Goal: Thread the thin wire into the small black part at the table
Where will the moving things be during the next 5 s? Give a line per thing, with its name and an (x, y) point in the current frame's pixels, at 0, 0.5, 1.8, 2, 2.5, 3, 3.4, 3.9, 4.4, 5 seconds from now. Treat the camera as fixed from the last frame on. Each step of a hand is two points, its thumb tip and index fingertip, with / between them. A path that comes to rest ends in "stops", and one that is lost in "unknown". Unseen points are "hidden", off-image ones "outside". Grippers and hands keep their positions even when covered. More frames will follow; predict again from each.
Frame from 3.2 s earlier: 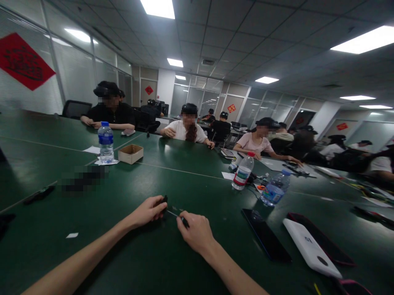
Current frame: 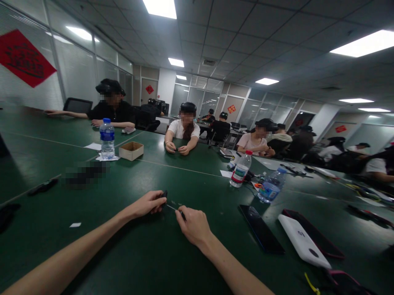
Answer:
thin metal tool with black handle: (179, 211) (179, 210) (181, 212) (181, 212) (180, 212) (187, 204) (181, 210) (181, 211) (187, 203) (182, 210)
left hand: (167, 198)/(163, 204) (168, 198)/(164, 203) (167, 199)/(165, 203) (167, 199)/(165, 203) (167, 200)/(167, 202) (171, 207)/(168, 210) (168, 198)/(166, 203) (167, 199)/(165, 203) (169, 203)/(166, 207) (169, 198)/(165, 204)
right hand: (177, 210)/(178, 213) (177, 209)/(179, 213) (178, 211)/(178, 213) (178, 210)/(178, 213) (178, 211)/(178, 213) (185, 203)/(184, 206) (179, 209)/(179, 212) (178, 210)/(178, 213) (185, 202)/(183, 206) (180, 207)/(179, 211)

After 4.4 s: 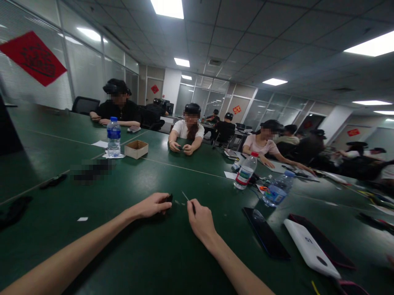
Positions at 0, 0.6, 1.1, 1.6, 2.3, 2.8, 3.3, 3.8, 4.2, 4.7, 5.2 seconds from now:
small black part: (169, 198) (169, 195) (171, 210) stops
thin metal tool with black handle: (191, 203) (186, 210) (182, 213) stops
left hand: (173, 203)/(169, 206) (173, 197)/(169, 204) (177, 221)/(175, 211) (121, 175)/(114, 168) (118, 178)/(107, 169) (124, 179)/(114, 168) (134, 182)/(127, 173) (93, 177)/(91, 171) (98, 175)/(95, 169) (162, 206)/(166, 201) (173, 216)/(175, 209)
right hand: (188, 202)/(187, 206) (183, 207)/(183, 210) (177, 215)/(178, 213) (178, 213)/(179, 214) (178, 212)/(179, 214) (178, 211)/(180, 214) (178, 216)/(179, 215) (178, 215)/(180, 215) (177, 215)/(179, 215) (179, 213)/(180, 209) (176, 215)/(178, 212)

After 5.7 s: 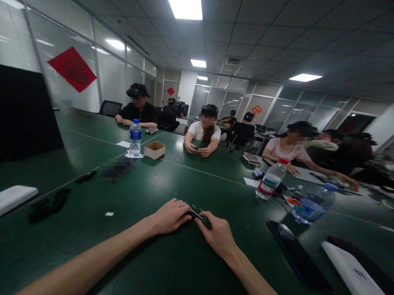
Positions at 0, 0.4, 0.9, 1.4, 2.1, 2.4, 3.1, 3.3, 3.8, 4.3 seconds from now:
small black part: (190, 214) (191, 213) (192, 216) (193, 213) (188, 200) (189, 203) (190, 208) (190, 206) (190, 205) (188, 203)
left hand: (190, 218)/(190, 216) (190, 217)/(192, 216) (189, 220)/(190, 216) (190, 217)/(190, 216) (187, 203)/(191, 199) (187, 204)/(191, 202) (189, 211)/(191, 207) (189, 208)/(191, 209) (189, 205)/(190, 209) (188, 204)/(188, 206)
right hand: (198, 219)/(198, 216) (199, 219)/(198, 217) (200, 222)/(197, 216) (202, 217)/(199, 211) (201, 218)/(202, 219) (201, 219)/(201, 222) (201, 222)/(201, 223) (201, 223)/(201, 224) (200, 221)/(200, 222) (202, 219)/(201, 220)

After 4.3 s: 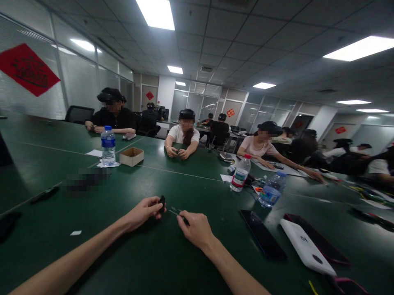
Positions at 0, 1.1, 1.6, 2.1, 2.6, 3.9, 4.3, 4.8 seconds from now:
right hand: (179, 217)/(179, 218) (183, 211)/(183, 214) (180, 217)/(177, 210) (180, 218)/(177, 210) stops

